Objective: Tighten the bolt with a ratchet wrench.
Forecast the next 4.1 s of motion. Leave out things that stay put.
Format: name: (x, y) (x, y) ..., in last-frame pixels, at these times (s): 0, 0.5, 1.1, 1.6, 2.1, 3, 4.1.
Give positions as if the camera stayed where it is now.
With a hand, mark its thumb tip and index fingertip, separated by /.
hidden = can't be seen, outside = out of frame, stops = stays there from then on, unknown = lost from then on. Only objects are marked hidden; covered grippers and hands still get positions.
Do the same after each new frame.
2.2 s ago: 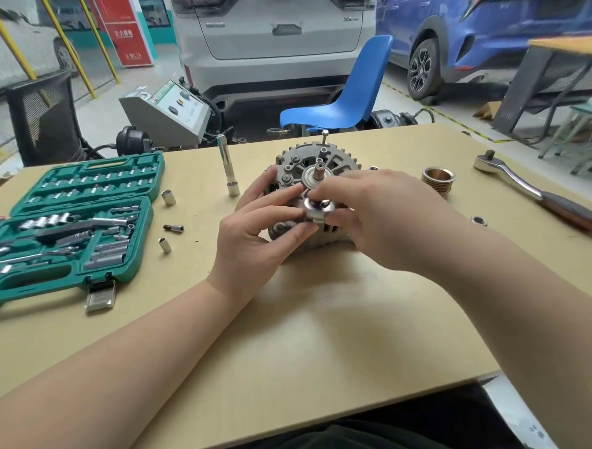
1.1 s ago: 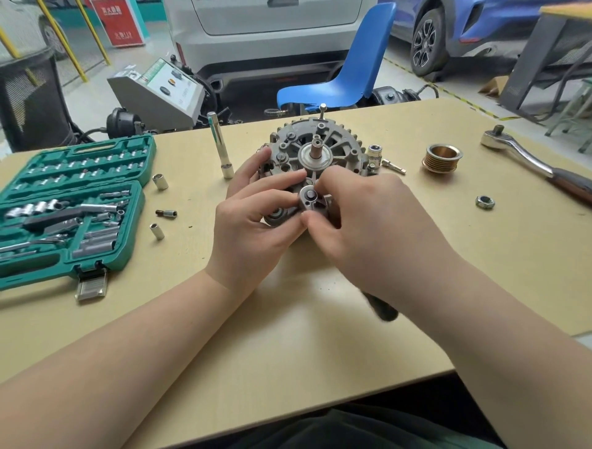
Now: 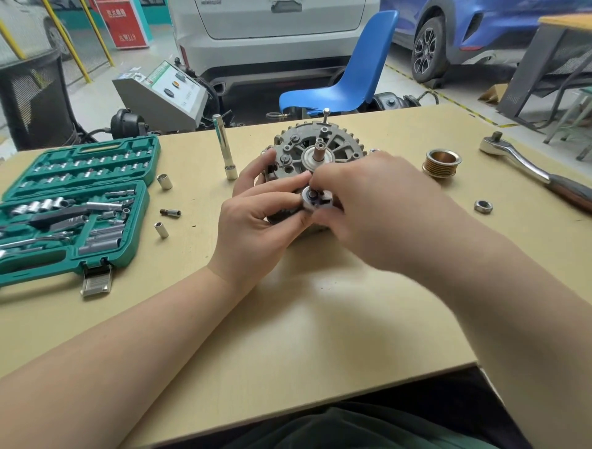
small ratchet wrench with dark green handle: (324, 201) (350, 249) (318, 199) (318, 198) (315, 198) (352, 246) (316, 198)
right hand: (315, 204)/(316, 195) (305, 204)/(316, 198) (324, 202)/(306, 194) (322, 200)/(309, 194) (305, 200)/(321, 195) (301, 203)/(324, 203) (307, 200)/(324, 195)

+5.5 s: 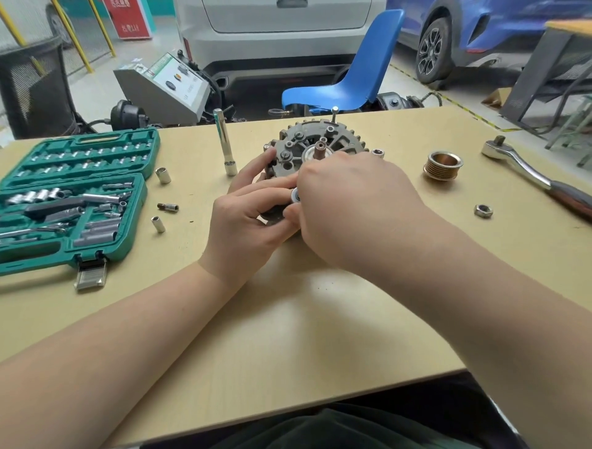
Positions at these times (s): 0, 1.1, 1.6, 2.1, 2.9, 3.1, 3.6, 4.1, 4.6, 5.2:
small ratchet wrench with dark green handle: (298, 195) (309, 184) (337, 210) (346, 232) (308, 195) (331, 203) (400, 142) (387, 170) (389, 169) (363, 98)
left hand: (296, 202)/(298, 209) (312, 208)/(309, 179) (314, 200)/(312, 168) (312, 202)/(308, 167) (313, 205)/(311, 176) (314, 202)/(316, 169) (302, 202)/(302, 151) (250, 170)/(260, 151) (253, 169)/(249, 156) (306, 191)/(301, 185)
right hand: (296, 205)/(318, 201) (295, 191)/(292, 188) (303, 195)/(288, 194) (299, 196)/(286, 188) (291, 188)/(274, 197) (301, 189)/(284, 192) (370, 92)/(352, 104) (373, 131)/(368, 133) (368, 136)/(370, 130) (348, 113)/(351, 88)

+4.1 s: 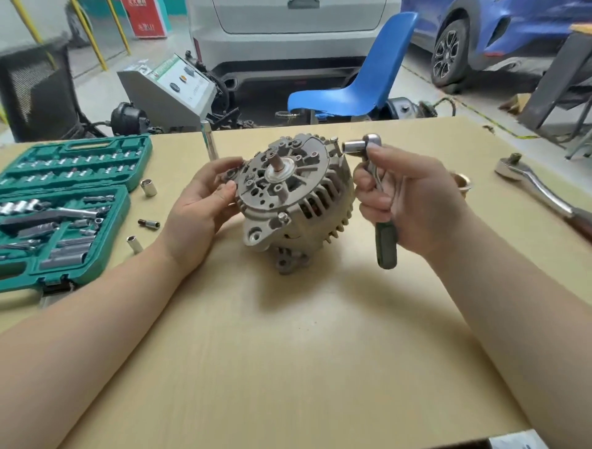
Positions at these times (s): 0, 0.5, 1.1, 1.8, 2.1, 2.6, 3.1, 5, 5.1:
small ratchet wrench with dark green handle: (380, 199) (384, 196) (349, 121) (305, 177) (298, 175) (277, 188) (334, 186) hidden (323, 220)
left hand: (233, 189)/(244, 168) (236, 187)/(235, 172) (287, 221)/(280, 214) (283, 220)/(275, 212) (275, 214)/(270, 206) (286, 211)/(283, 204) (282, 212)/(279, 202) (279, 211)/(273, 209) (276, 205)/(271, 210)
right hand: (365, 154)/(360, 157) (361, 157)/(364, 151) (332, 139)/(336, 108) (266, 199)/(254, 191) (264, 196)/(249, 192) (270, 189)/(303, 195) (303, 207)/(269, 178) unknown

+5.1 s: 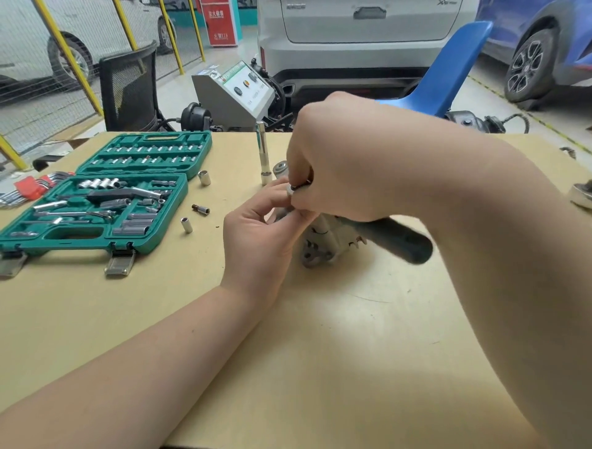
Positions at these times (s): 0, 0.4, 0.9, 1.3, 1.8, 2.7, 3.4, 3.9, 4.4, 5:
small ratchet wrench with dark green handle: (356, 220) (316, 176) (350, 215) (372, 198) (378, 182) (307, 181) (374, 171) (302, 182) stops
right hand: (288, 186)/(302, 190) (318, 176)/(284, 190) (298, 196)/(308, 180) (291, 210)/(308, 190) (297, 208)/(308, 184) (302, 209)/(303, 189) (293, 216)/(316, 183) (297, 210)/(299, 187) (301, 203)/(310, 186) (298, 205)/(315, 184)

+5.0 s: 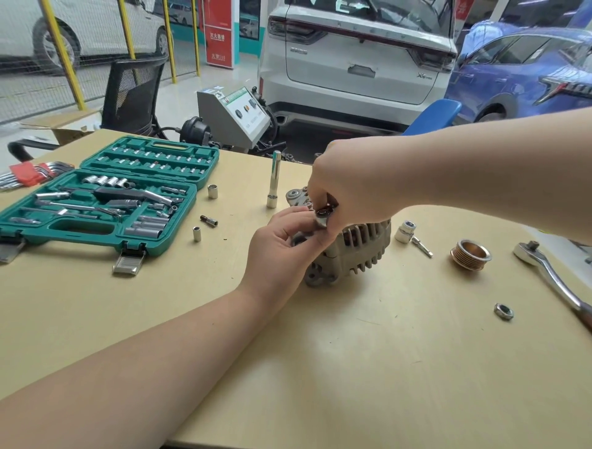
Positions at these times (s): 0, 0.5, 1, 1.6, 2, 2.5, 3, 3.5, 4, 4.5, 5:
small ratchet wrench with dark green handle: (327, 212) (391, 215) (388, 224) (389, 221) (379, 237) (387, 225) (324, 214) (331, 211) stops
right hand: (319, 230)/(336, 215) (314, 228)/(342, 211) (319, 225)/(330, 210) (313, 230)/(341, 214) (308, 230)/(342, 213) (311, 235)/(341, 216) (317, 228)/(343, 215) (319, 232)/(333, 223) (320, 231)/(330, 224) (320, 232)/(329, 225) (315, 226)/(339, 218)

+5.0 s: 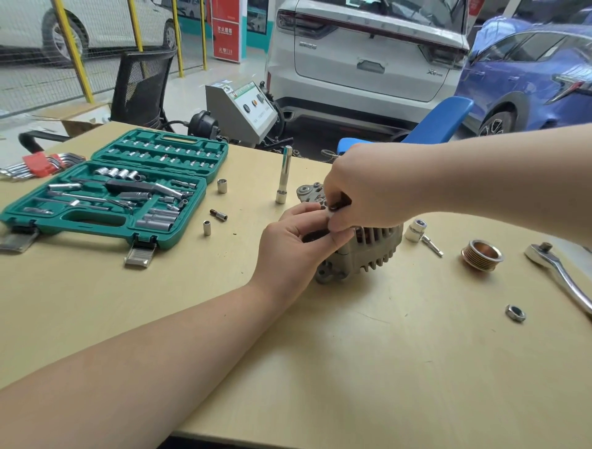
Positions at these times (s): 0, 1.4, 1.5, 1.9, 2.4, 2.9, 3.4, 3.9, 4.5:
small ratchet wrench with dark green handle: (340, 206) (383, 223) (394, 239) (344, 216) (346, 217) (346, 214) stops
right hand: (328, 222)/(353, 214) (339, 224)/(353, 215) (340, 222)/(359, 217) (352, 221)/(359, 217) (348, 217)/(353, 208) (356, 241)/(345, 216) (342, 217)/(331, 215) (339, 227)/(332, 218) (345, 218)/(329, 215)

